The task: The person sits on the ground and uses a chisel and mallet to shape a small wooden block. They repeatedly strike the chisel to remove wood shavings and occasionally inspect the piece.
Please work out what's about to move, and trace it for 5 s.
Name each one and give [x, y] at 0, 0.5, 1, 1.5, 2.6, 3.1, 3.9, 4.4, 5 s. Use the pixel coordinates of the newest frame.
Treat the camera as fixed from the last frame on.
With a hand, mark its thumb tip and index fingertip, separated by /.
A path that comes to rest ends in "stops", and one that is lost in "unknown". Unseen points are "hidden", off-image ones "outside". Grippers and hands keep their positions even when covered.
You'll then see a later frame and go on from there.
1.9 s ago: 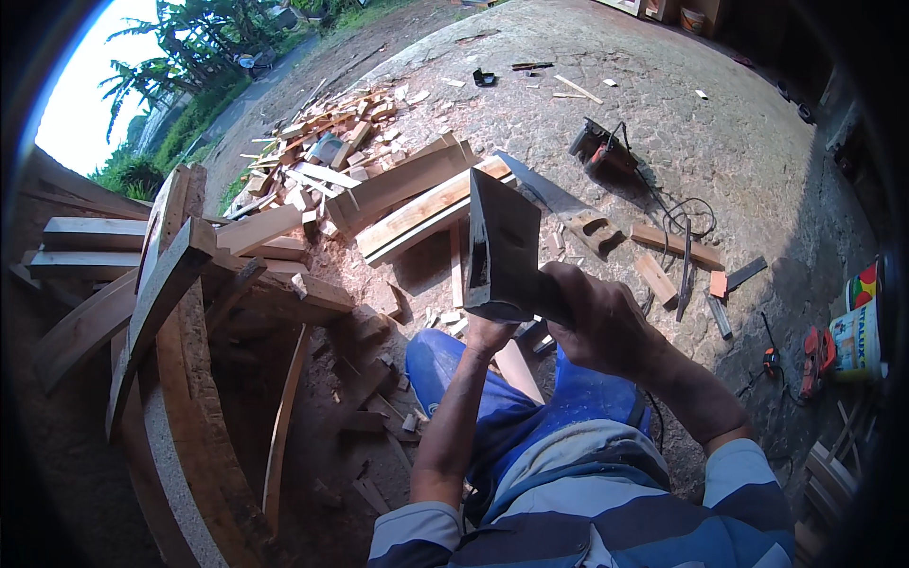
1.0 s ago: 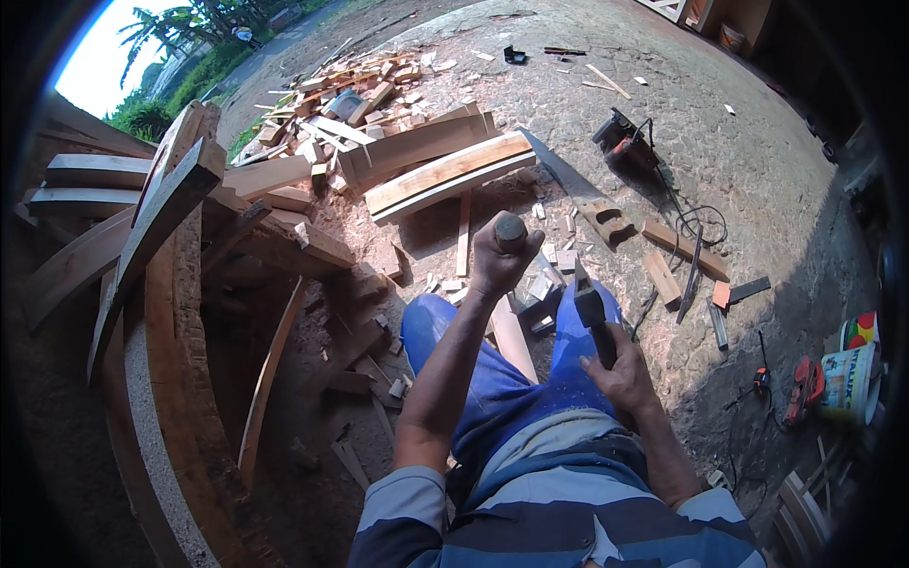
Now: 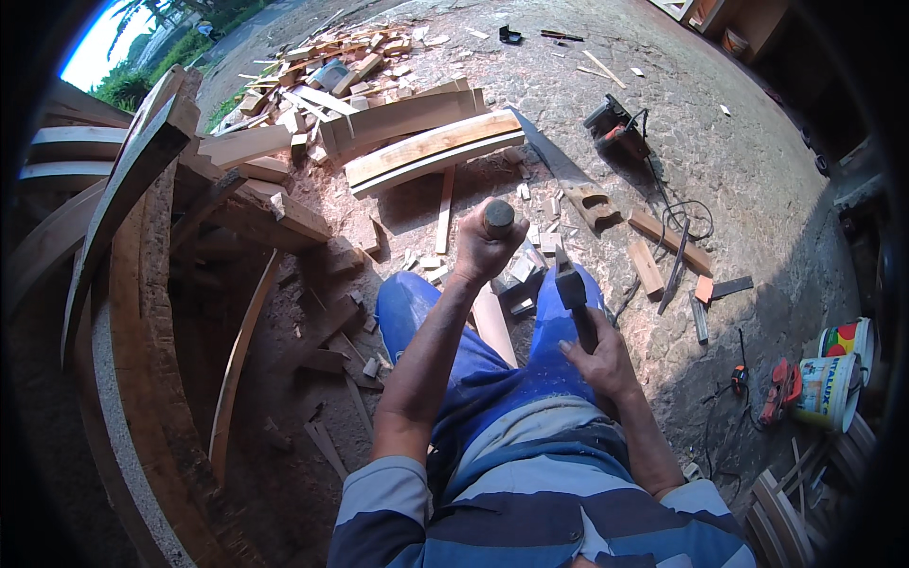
steel hatchet with dark handle: [574, 295] [569, 296] [537, 209] [545, 246] [523, 249] [564, 241] [558, 239] [505, 209] [527, 140]
wooden-handled chisel: [497, 220] [499, 218] [485, 229] [495, 220] hidden [501, 217] [501, 221] [490, 227] [478, 234]
left hand: [526, 223]/[505, 229] [526, 223]/[506, 227] [517, 232]/[511, 216] [528, 229]/[517, 223] [527, 256]/[524, 242] [523, 224]/[510, 224] [534, 231]/[526, 221] [505, 243]/[503, 226] [505, 237]/[501, 230]
right hand: [565, 344]/[575, 314] [561, 343]/[571, 312] [564, 265]/[563, 216] [559, 297]/[563, 260] [562, 297]/[562, 263] [573, 292]/[580, 259] [574, 293]/[577, 256] [553, 263]/[557, 223] [550, 236]/[559, 195]

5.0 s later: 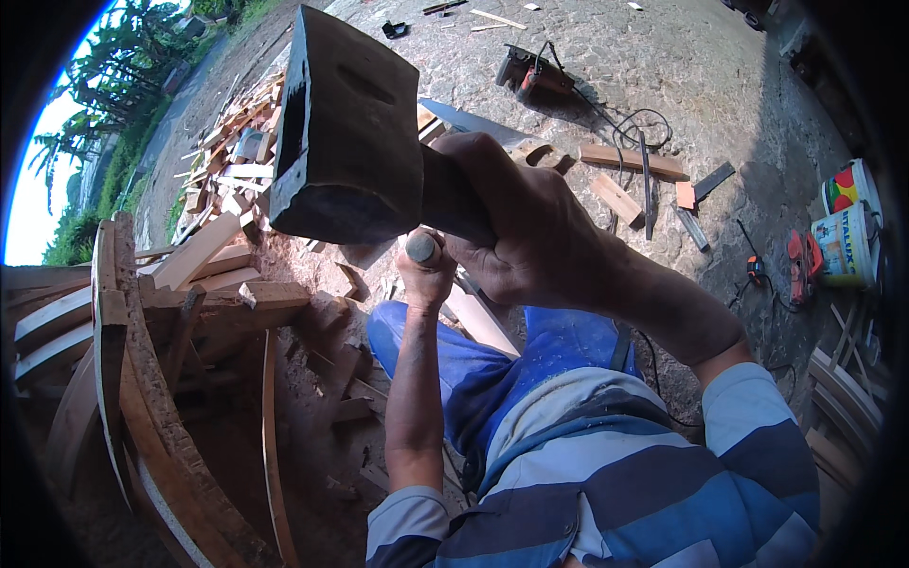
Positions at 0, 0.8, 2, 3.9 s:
steel hatchet with dark handle: [391, 163] [483, 229] [400, 255] [480, 225]
wooden-handled chisel: [422, 250] [425, 244] hidden [432, 230]
left hand: [449, 240]/[442, 235] [455, 240]/[446, 237] [464, 264]/[454, 260] [465, 231]/[457, 225]
right hand: [461, 246]/[447, 203] [516, 273]/[514, 237] [484, 275]/[470, 245] [516, 270]/[515, 236]

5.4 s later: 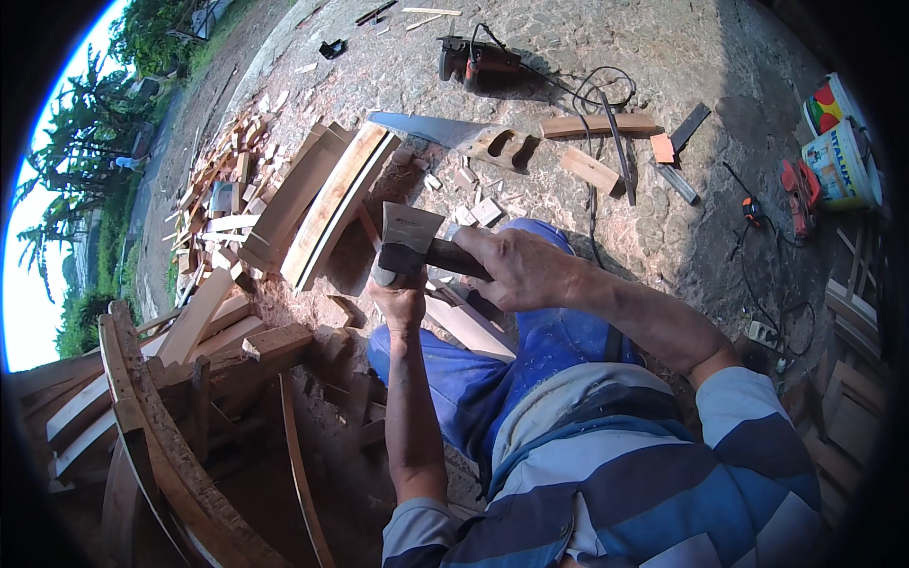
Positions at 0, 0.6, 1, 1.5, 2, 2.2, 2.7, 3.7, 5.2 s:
steel hatchet with dark handle: [423, 250] [407, 287] [419, 284] [465, 214] [510, 240] [514, 253] [516, 250] [517, 245] [436, 257]
wooden-handled chisel: [386, 274] [394, 270] [401, 267] [411, 262] [485, 268] [491, 283] [498, 281] [498, 273] [384, 294]
pale curved wooden workpiece: [469, 327] [469, 327] [469, 327] [469, 327] [453, 313] [469, 320] [474, 327] [438, 338] [467, 328]
left hand: [422, 262]/[412, 251] [437, 281]/[413, 270] [439, 284]/[419, 267] [416, 234]/[408, 240] [479, 309]/[428, 325] [489, 317]/[439, 326] [465, 324]/[433, 344] [465, 335]/[418, 345] [406, 295]/[377, 276]
right hand: [472, 284]/[470, 248] [463, 286]/[447, 268] [486, 293]/[466, 269] [487, 268]/[485, 234] [537, 272]/[540, 246] [543, 278]/[544, 254] [545, 277]/[547, 253] [545, 272]/[546, 248] [456, 299]/[447, 266]

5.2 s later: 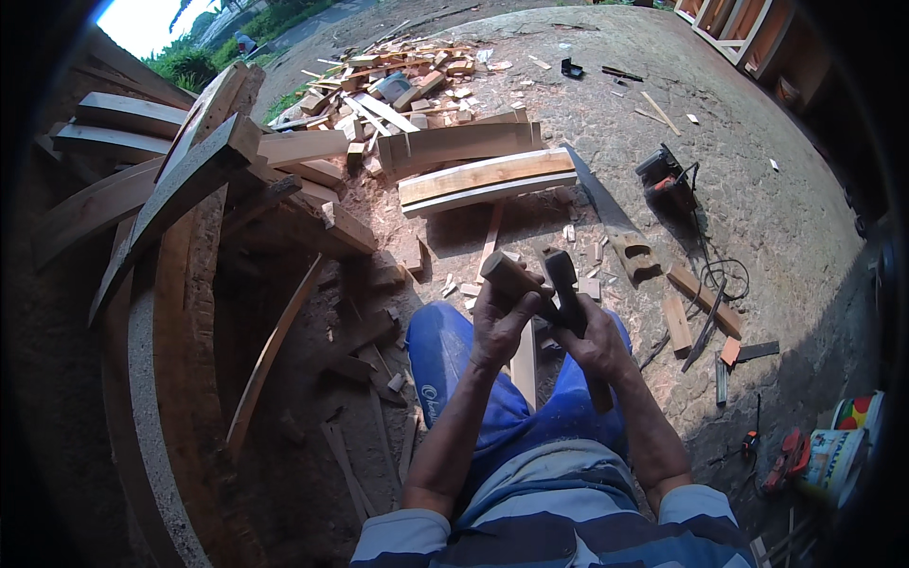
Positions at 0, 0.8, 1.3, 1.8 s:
steel hatchet with dark handle: [567, 291] [590, 326] [550, 282] [511, 262]
wooden-handled chisel: [514, 281] [495, 272] [497, 271] [503, 276]
left hand: [534, 297]/[519, 264] [524, 272]/[511, 279] [526, 271]/[514, 275] [538, 284]/[527, 270]
right hand: [556, 332]/[566, 304] [574, 379]/[583, 358] [558, 343]/[567, 293] [543, 312]/[538, 272]

